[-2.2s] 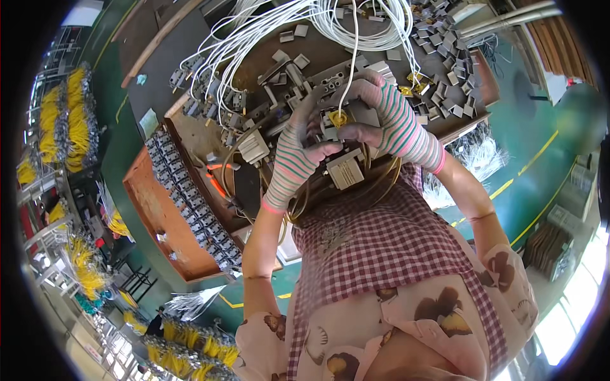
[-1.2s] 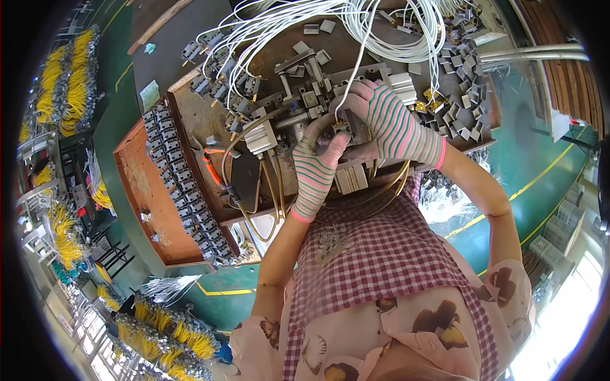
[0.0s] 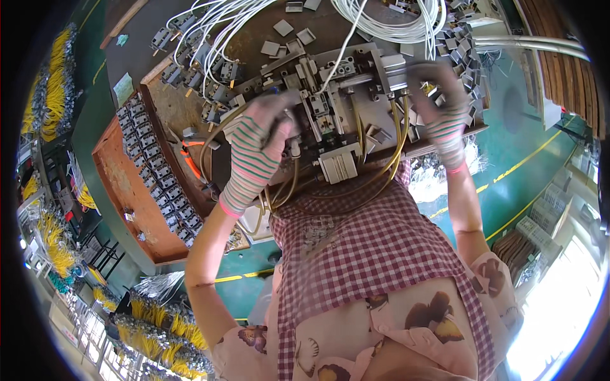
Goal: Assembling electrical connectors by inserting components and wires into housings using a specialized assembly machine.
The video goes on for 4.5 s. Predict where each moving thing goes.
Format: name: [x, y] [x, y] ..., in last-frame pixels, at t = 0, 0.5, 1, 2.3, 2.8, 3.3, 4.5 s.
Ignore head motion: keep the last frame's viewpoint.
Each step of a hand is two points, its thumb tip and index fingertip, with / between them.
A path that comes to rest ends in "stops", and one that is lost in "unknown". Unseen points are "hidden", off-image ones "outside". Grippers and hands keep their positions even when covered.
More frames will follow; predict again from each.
white wire with brass end: [338, 59] outside hidden hidden hidden hidden hidden
white wire with brass end: hidden hidden hidden [429, 96] [395, 97] [382, 89] [339, 67]
metal connector housing: hidden hidden [124, 146] [132, 157] [113, 162] [325, 131] [328, 127]
left hand: [292, 129]/[292, 95] outside [110, 141]/[106, 136] [136, 156]/[126, 154] [120, 165]/[110, 156] [344, 174]/[317, 102] [335, 135]/[317, 106]
right hand: [409, 85]/[408, 73] [418, 85]/[427, 74] [489, 93]/[494, 80] [417, 139]/[410, 101] [370, 140]/[367, 107] [354, 148]/[354, 105] [335, 148]/[321, 101]

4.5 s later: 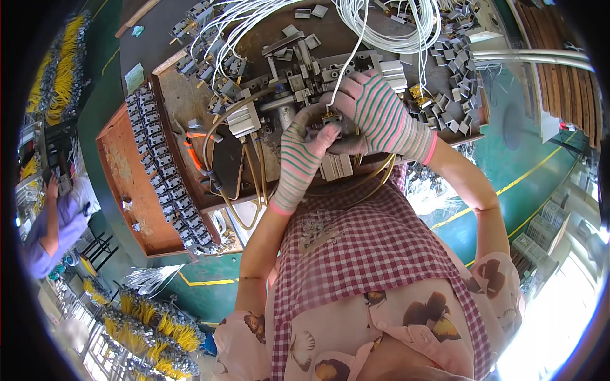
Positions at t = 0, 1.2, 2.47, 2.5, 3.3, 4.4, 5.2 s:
metal connector housing: [331, 126] [310, 113] hidden hidden hidden hidden hidden
metal connector housing: hidden hidden hidden hidden hidden [173, 235] [317, 136]
left hand: [337, 129]/[323, 105] [308, 116]/[315, 101] [432, 93]/[425, 88] [432, 90]/[425, 84] [145, 214]/[139, 210] [187, 253]/[168, 219] [328, 164]/[307, 114]
right hand: [337, 145]/[326, 98] [421, 76]/[428, 62] [446, 94]/[449, 90] [454, 92]/[453, 91] [403, 117]/[399, 109] [426, 129]/[422, 93] [347, 149]/[352, 104]

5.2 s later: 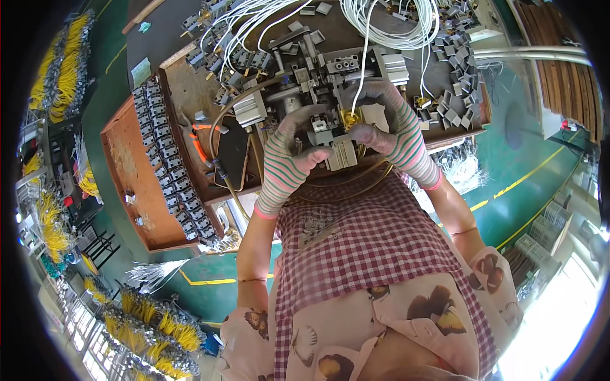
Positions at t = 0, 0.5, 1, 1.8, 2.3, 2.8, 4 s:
white wire with brass end: [362, 76] [354, 77] [349, 74] [338, 63] [339, 51] [322, 44] [326, 42]
metal connector housing: [321, 127] [332, 132] [338, 129] [337, 122] [332, 105] [327, 101] [299, 90]
left hand: [332, 153]/[311, 106] [346, 154]/[325, 86] [345, 160]/[319, 81] [343, 127]/[329, 103] [271, 46]/[249, 28] outside [309, 91]/[310, 70]
right hand: [351, 136]/[355, 94] [345, 142]/[347, 96] [342, 142]/[342, 100] [343, 147]/[336, 83] [341, 121]/[335, 73] [335, 117]/[324, 71] [421, 86]/[430, 74]

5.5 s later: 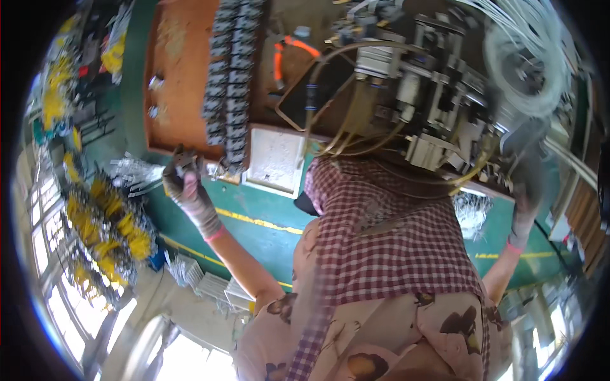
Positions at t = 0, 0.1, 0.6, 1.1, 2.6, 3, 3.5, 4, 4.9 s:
white wire with brass end: hidden hidden [517, 128] [512, 119] [502, 72] [513, 93] hidden hidden hidden
metal connector housing: [186, 164] [220, 136] [449, 134] [433, 137] [442, 92] [451, 95] hidden hidden hidden
white wire with brass end: hidden hidden [504, 126] [504, 126] [504, 126] [504, 126] hidden hidden [493, 114]
metal connector housing: hidden hidden hidden hidden hidden hidden hidden [206, 156] [458, 140]
left hand: [194, 171]/[179, 148] [229, 159]/[219, 117] [456, 167]/[453, 92] [427, 152]/[458, 106] [418, 105]/[433, 93] [468, 109]/[456, 73] outside [211, 147]/[199, 141] [461, 173]/[454, 83]
right hand: [508, 176]/[516, 157] [498, 174]/[504, 149] [457, 150]/[477, 124] [448, 148]/[466, 118] [446, 108]/[469, 84] [490, 150]/[497, 145] [500, 184]/[499, 177] [493, 166]/[494, 156] [462, 150]/[478, 122]

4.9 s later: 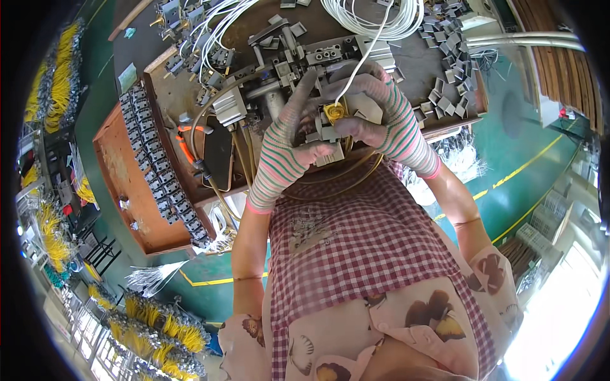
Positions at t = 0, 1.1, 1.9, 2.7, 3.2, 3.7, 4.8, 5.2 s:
bundle of white wires with connectors: [229, 11] [229, 11] [229, 11] outside outside outside outside outside
white wire with brass end: [357, 69] [331, 47] [328, 52] hidden hidden hidden hidden hidden
metal connector housing: [326, 124] [306, 95] [272, 98] hidden hidden hidden hidden hidden
left hand: [337, 155]/[300, 75] [302, 118]/[295, 87] [276, 104]/[280, 87] [225, 3]/outside outside outside outside [223, 4]/[203, 3]
right hand: [335, 131]/[330, 93] [315, 109]/[305, 70] [377, 63]/[386, 38] outside outside outside unknown

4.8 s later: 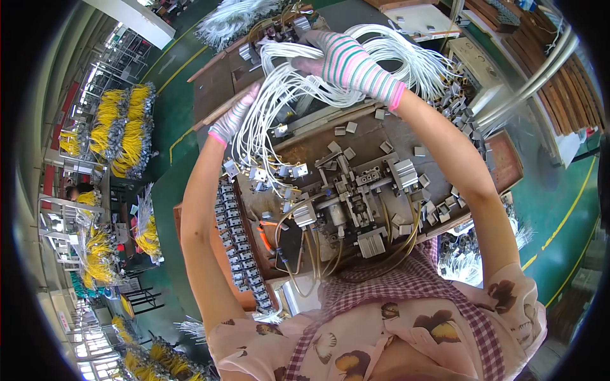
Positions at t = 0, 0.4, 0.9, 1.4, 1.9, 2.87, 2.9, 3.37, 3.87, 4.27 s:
bundle of white wires with connectors: [286, 81] [301, 106] [289, 114] [298, 126] [261, 274] [520, 303] [518, 300] [490, 274] [463, 264] [475, 248]
left hand: [252, 83]/[272, 85] [297, 136]/[280, 129] [262, 141]/[258, 134] [252, 138]/[247, 118] [334, 228]/[256, 154] [472, 261]/[491, 231] [459, 251]/[475, 221] [389, 192]/[393, 169] [401, 211]/[408, 191] [411, 199]/[418, 177]
right hand: [292, 64]/[304, 39] [326, 119]/[327, 128] [286, 159]/[290, 152] [315, 178]/[302, 180] [280, 188]/[214, 131] [558, 297]/[552, 290] [547, 295]/[543, 285] [522, 273]/[518, 272] [481, 263]/[476, 266] [479, 242]/[480, 239]

